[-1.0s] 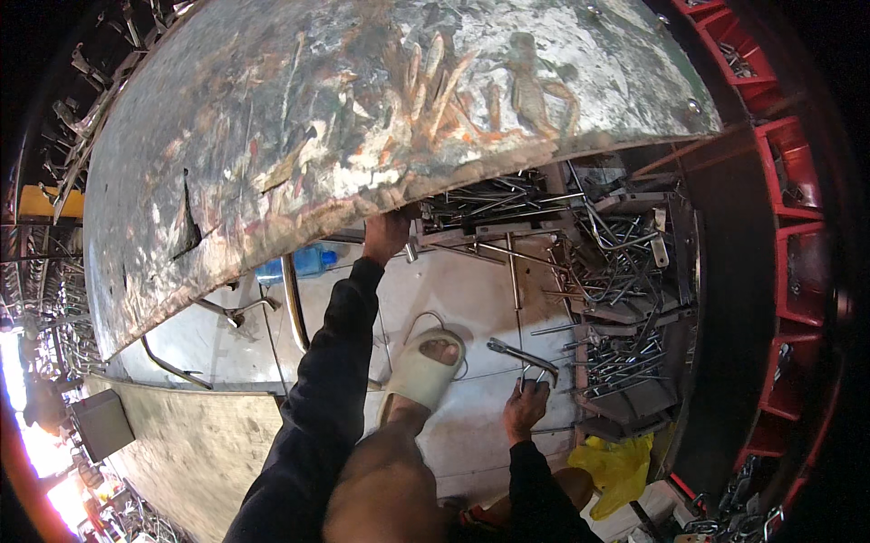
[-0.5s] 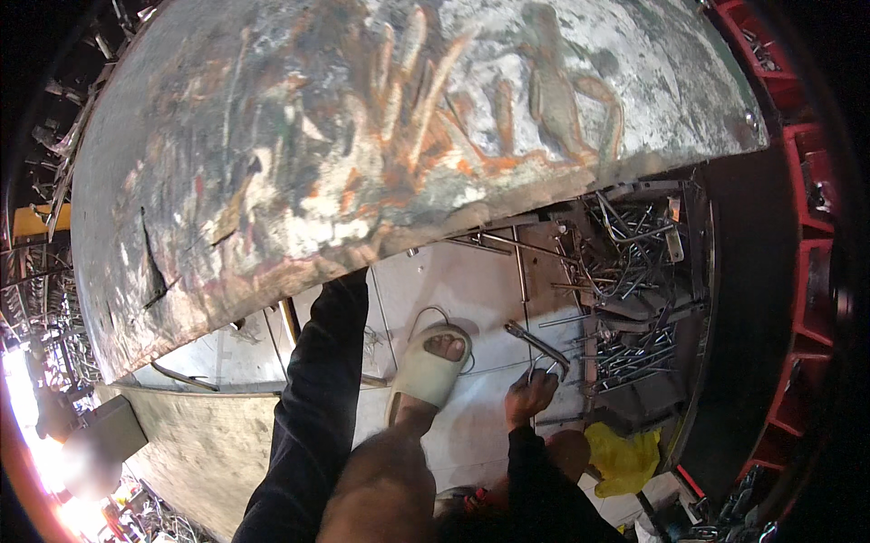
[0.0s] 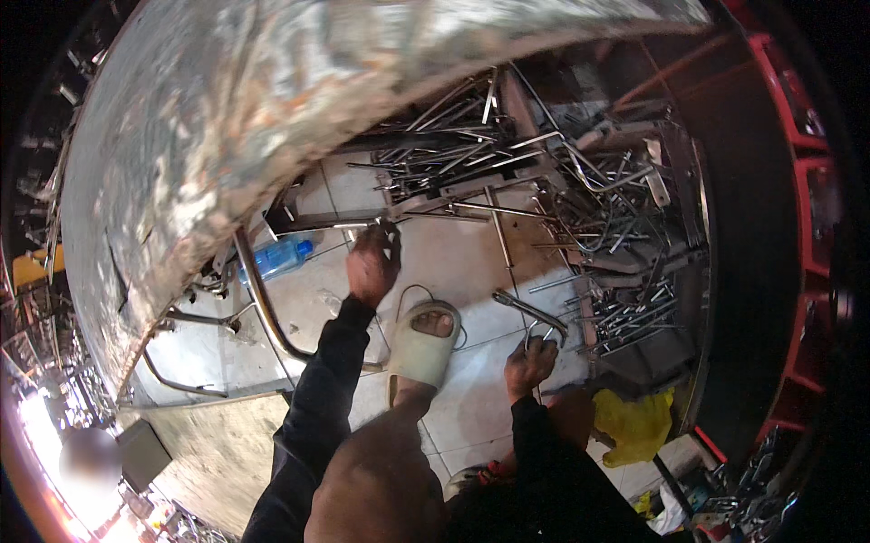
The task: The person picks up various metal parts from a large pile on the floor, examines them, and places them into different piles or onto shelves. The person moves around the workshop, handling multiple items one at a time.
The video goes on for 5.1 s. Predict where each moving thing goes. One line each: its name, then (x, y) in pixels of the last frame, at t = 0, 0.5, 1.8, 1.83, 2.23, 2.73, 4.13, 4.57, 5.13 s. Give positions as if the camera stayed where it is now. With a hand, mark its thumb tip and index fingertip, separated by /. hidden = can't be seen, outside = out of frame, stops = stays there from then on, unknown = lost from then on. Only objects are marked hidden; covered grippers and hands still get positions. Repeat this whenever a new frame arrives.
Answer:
chrome lever bracket with wire loop: (533, 314) (529, 314) (527, 311) (527, 311) (529, 309) (544, 329) (543, 313) (525, 303) (499, 288)
left hand: (392, 234)/(389, 226) (553, 260)/(569, 227) (617, 197)/(633, 172) (615, 203)/(631, 178) (565, 230)/(593, 198) (616, 326)/(647, 284) (646, 299)/(671, 293) (620, 327)/(615, 317) (624, 327)/(619, 318)
right hand: (526, 342)/(533, 344) (518, 346)/(528, 344) (518, 343)/(527, 340) (518, 342)/(527, 340) (515, 340)/(524, 339) (516, 336)/(524, 333) (517, 334)/(525, 333) (516, 333)/(526, 332) (506, 335)/(533, 326)

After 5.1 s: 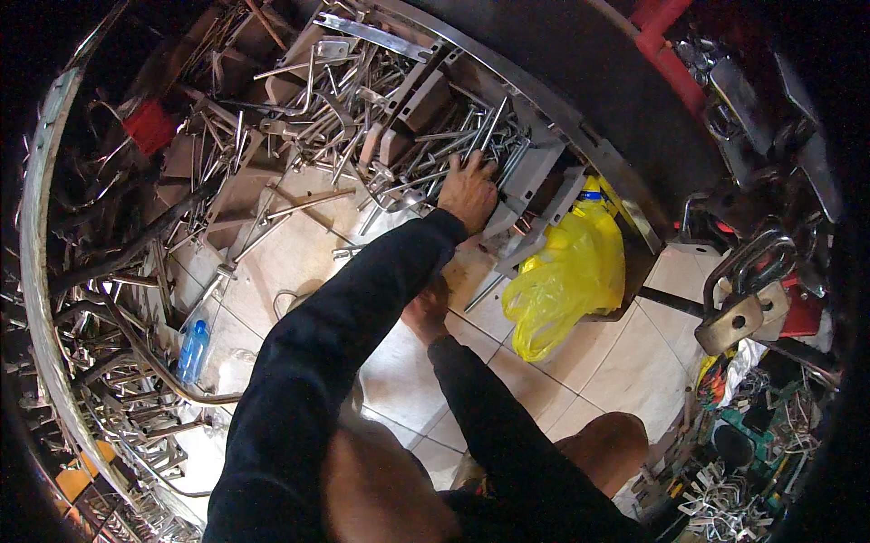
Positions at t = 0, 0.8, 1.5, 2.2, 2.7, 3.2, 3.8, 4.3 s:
chrome lever bracket with wire loop: (348, 252) (348, 253) (406, 260) outside outside outside outside outside
long steel bolt: hidden hidden (358, 173) outside outside outside outside outside
left hand: (491, 193)/(484, 190) (473, 196)/(473, 184) (337, 163)/(355, 148) outside outside outside outside outside
right hand: (393, 288)/(405, 262) (392, 294)/(398, 279) (391, 292)/(402, 288) outside outside outside outside outside

